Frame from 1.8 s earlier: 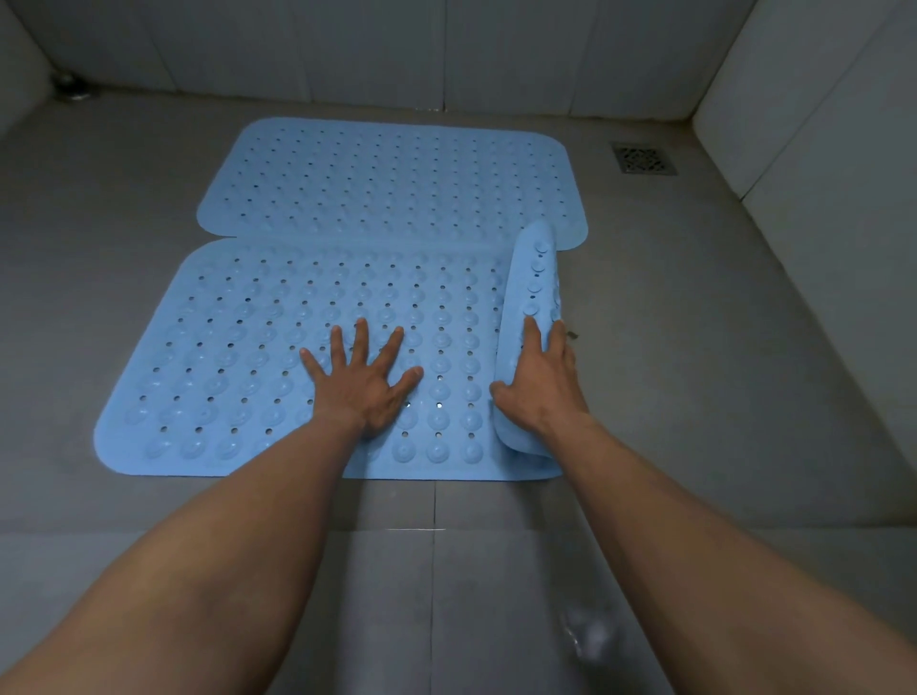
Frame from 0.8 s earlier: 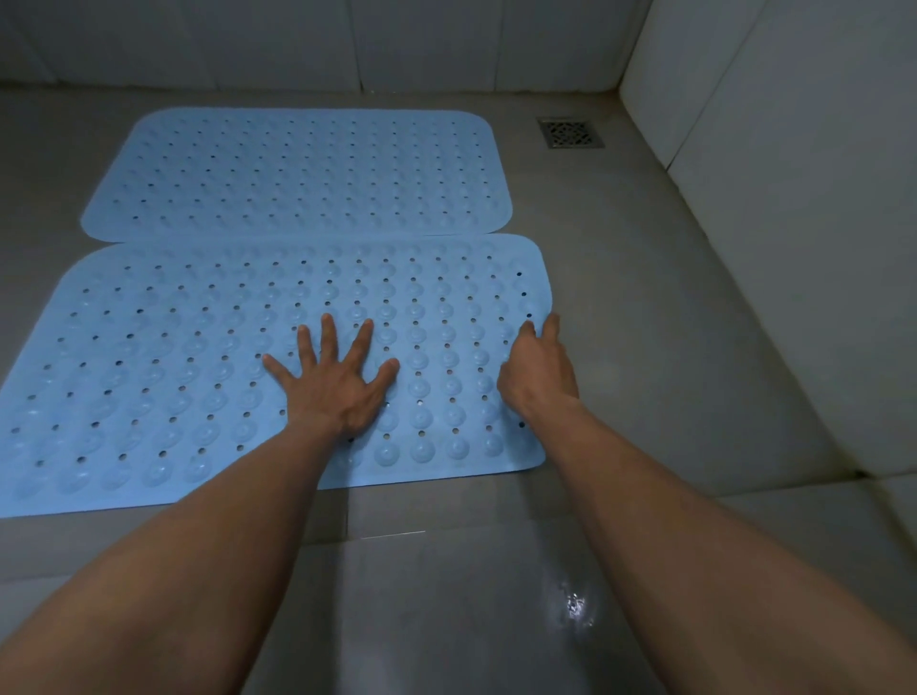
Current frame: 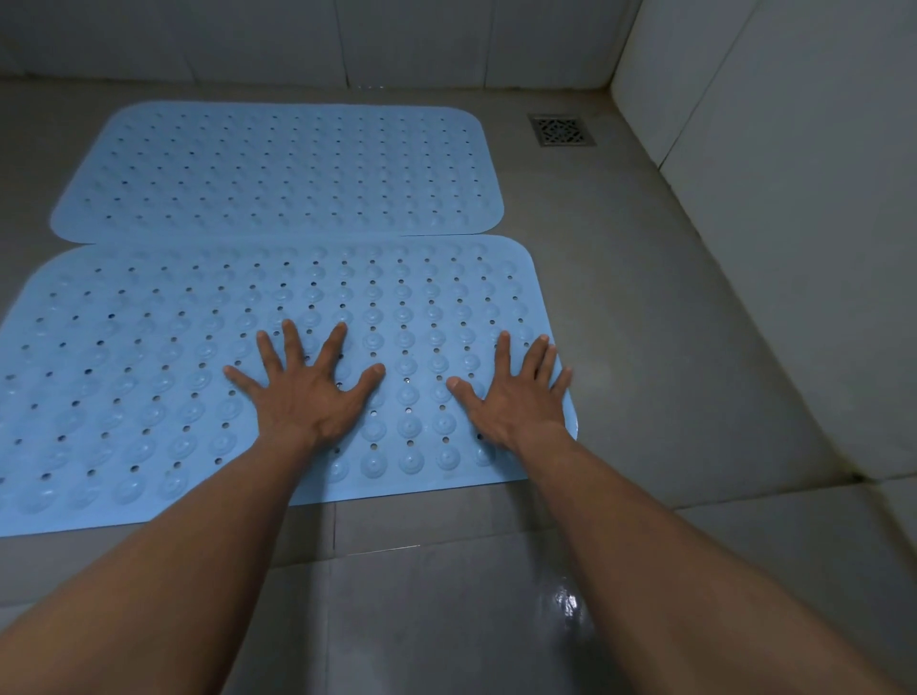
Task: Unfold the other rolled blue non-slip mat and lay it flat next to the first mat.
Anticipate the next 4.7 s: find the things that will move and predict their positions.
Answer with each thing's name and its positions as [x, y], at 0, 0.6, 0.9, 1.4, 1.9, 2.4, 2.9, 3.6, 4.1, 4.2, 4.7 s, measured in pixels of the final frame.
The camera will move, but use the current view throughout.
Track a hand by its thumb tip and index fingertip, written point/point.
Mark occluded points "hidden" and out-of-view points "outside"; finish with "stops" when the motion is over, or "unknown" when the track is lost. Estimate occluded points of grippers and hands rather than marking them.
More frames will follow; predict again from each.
left hand: [379, 364]/[337, 322] [348, 361]/[306, 322] [349, 358]/[302, 318] [334, 380]/[278, 332] [266, 354]/[233, 322] [149, 288]/[121, 260] [139, 289]/[110, 253] [133, 283]/[112, 251] [273, 275]/[253, 241] [315, 276]/[297, 241] [349, 287]/[326, 252]
right hand: [453, 378]/[509, 332] [439, 379]/[497, 330] [441, 369]/[486, 327] [450, 366]/[485, 325] [436, 363]/[455, 316] [222, 291]/[247, 255] [161, 283]/[183, 244] [171, 283]/[186, 244] [341, 267]/[358, 231] [376, 273]/[401, 240] [395, 284]/[418, 251]

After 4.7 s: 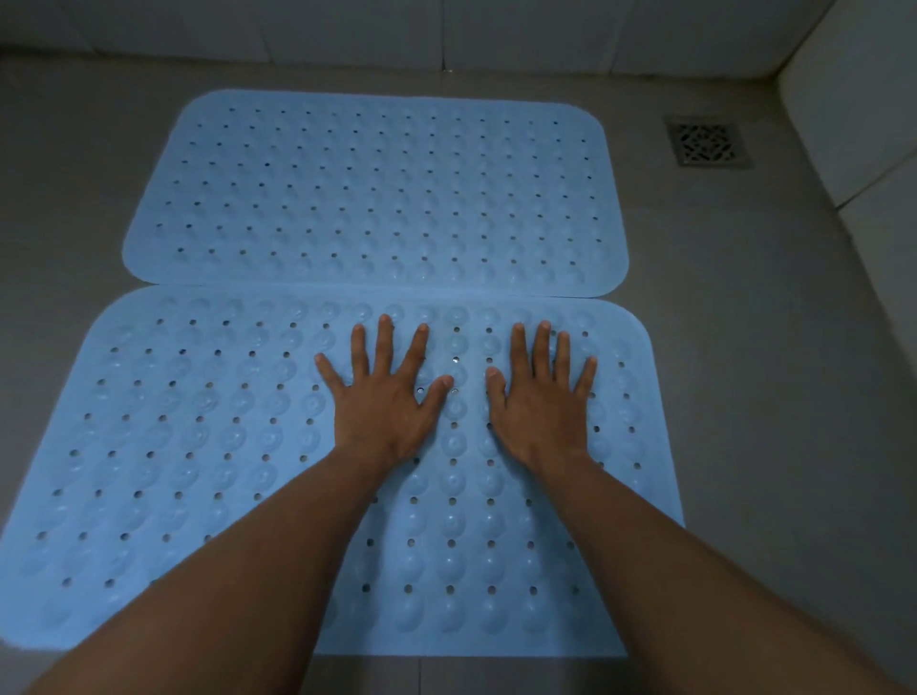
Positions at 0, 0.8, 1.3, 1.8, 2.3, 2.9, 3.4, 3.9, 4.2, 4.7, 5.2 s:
left hand: [444, 375]/[419, 323] [370, 404]/[352, 348] [160, 478]/[137, 421] [166, 473]/[138, 419] [211, 472]/[194, 415] [483, 499]/[452, 431] [484, 496]/[454, 431] [486, 482]/[457, 413] [512, 394]/[484, 312] unknown
right hand: [496, 370]/[525, 325] [462, 385]/[501, 338] [215, 491]/[253, 426] [208, 491]/[253, 424] [313, 497]/[343, 428] [527, 506]/[573, 447] [531, 505]/[573, 450] [541, 492]/[579, 432] [592, 411]/[627, 346] unknown

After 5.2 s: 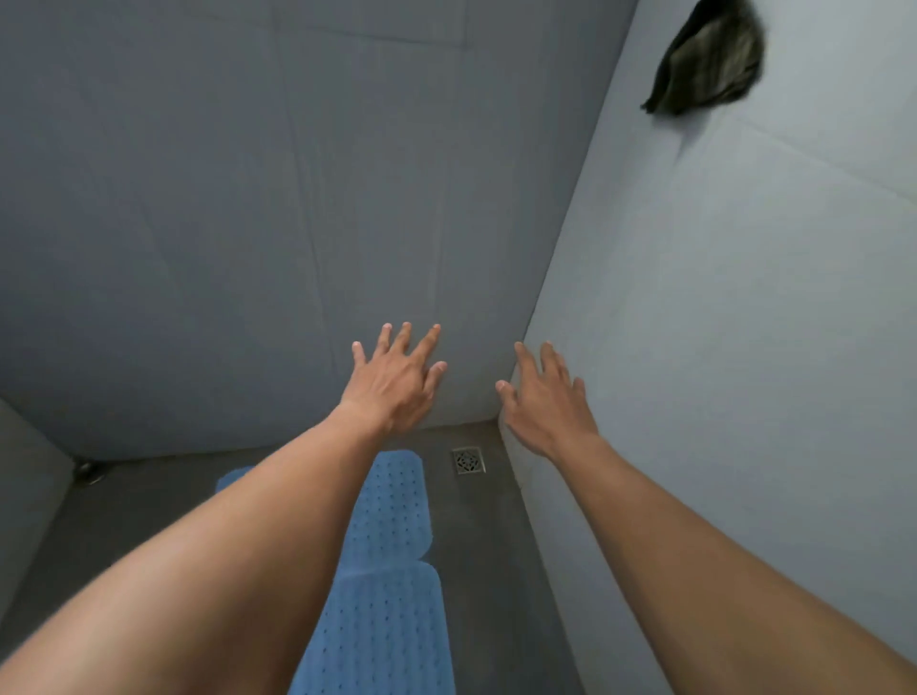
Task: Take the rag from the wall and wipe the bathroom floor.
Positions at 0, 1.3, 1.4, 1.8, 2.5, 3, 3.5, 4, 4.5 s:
green plaid rag: [708, 60] [703, 41] [700, 42] [675, 17] [322, 78] [182, 216] [198, 323] [227, 382] [249, 442]
left hand: [441, 361]/[434, 321] [693, 22]/[681, 21] [683, 28]/[676, 46] outside [242, 23]/[239, 25] [99, 191]/[103, 199] [147, 319]/[149, 320] [191, 376]/[195, 378] [221, 436]/[222, 438]
right hand: [503, 379]/[524, 341] [736, 37]/outside [743, 20]/outside outside [424, 39]/[423, 48] [270, 203]/[266, 200] [251, 312]/[254, 317] [266, 377]/[266, 381] [280, 432]/[280, 433]

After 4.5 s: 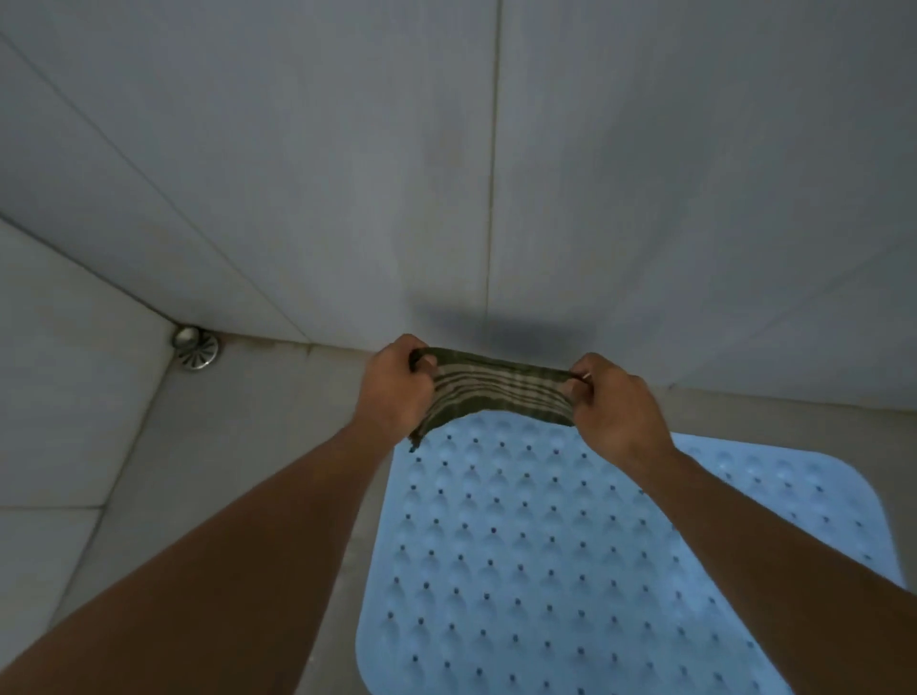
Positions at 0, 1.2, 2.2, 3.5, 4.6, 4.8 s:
green plaid rag: [496, 388] [476, 400] [570, 404] [650, 414] [806, 446] [843, 459]
left hand: [428, 356]/[431, 363] [464, 403]/[447, 365] [567, 405]/[538, 373] [652, 420]/[617, 383] [802, 457]/[788, 413] [836, 461]/[834, 418]
right hand: [576, 378]/[570, 379] [482, 413]/[512, 374] [596, 419]/[610, 383] [671, 419]/[691, 390] [836, 463]/[870, 440] [852, 489]/[895, 470]

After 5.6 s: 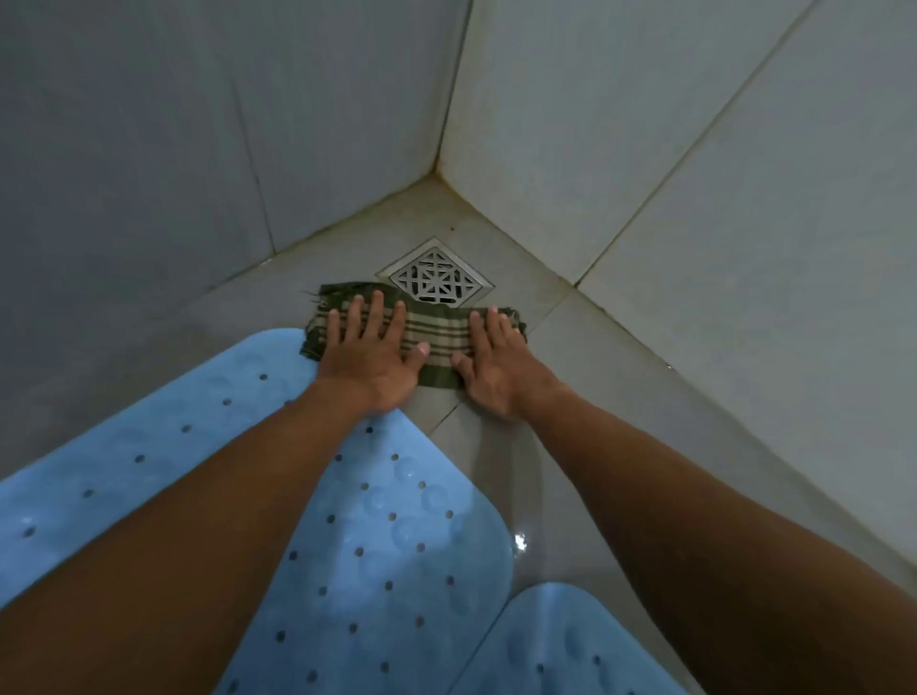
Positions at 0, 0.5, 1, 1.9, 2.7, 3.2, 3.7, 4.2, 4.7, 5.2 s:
green plaid rag: [423, 332] [428, 323] [426, 323] [530, 398] [563, 426] [678, 525] [729, 574] [728, 577] outside outside
left hand: [425, 344]/[400, 297] [431, 334]/[382, 296] [428, 333]/[383, 292] [543, 413]/[488, 384] [572, 437]/[519, 415] [693, 544]/[636, 529] [751, 592]/[690, 577] [754, 601]/[696, 586] outside outside
right hand: [457, 350]/[478, 312] [457, 323]/[466, 283] [456, 326]/[470, 285] [558, 383]/[541, 336] [592, 415]/[571, 366] [702, 508]/[670, 449] [753, 558]/[718, 496] [751, 558]/[717, 498] [890, 687]/[831, 615] outside/[882, 655]

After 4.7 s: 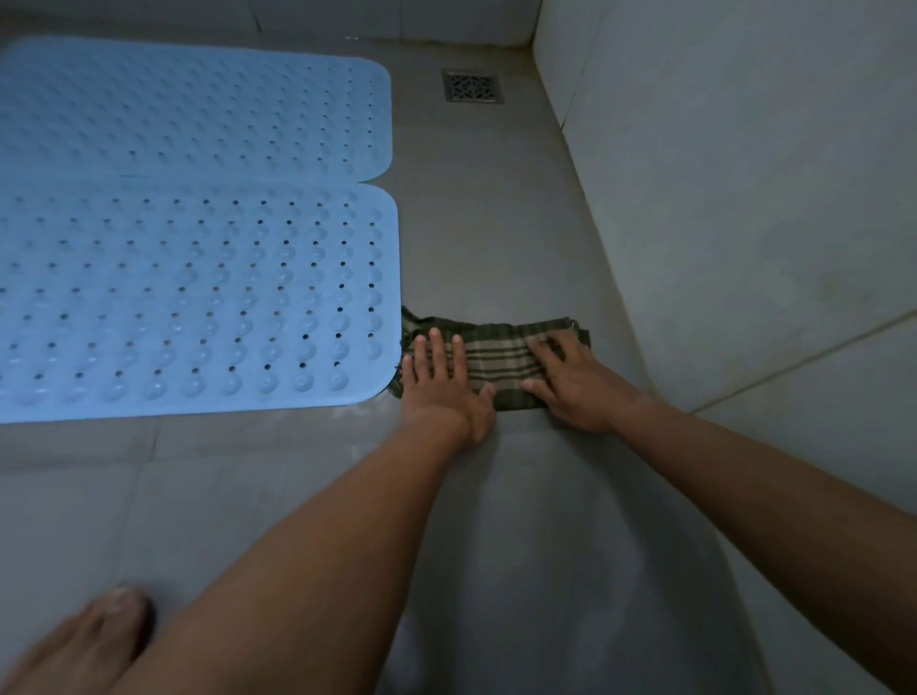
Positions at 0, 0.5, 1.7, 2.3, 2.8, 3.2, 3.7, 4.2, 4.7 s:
green plaid rag: [493, 363] [497, 365] [464, 447] [311, 461] [196, 475] [74, 477] outside outside outside
left hand: [489, 379]/[455, 331] [450, 407]/[456, 378] [448, 448]/[443, 403] [283, 466]/[288, 415] [147, 485]/[158, 434] [28, 487]/[23, 431] outside outside outside
right hand: [524, 376]/[533, 335] [549, 395]/[546, 378] [501, 457]/[492, 418] [342, 478]/[351, 432] [226, 489]/[234, 433] [94, 494]/[109, 434] outside outside outside

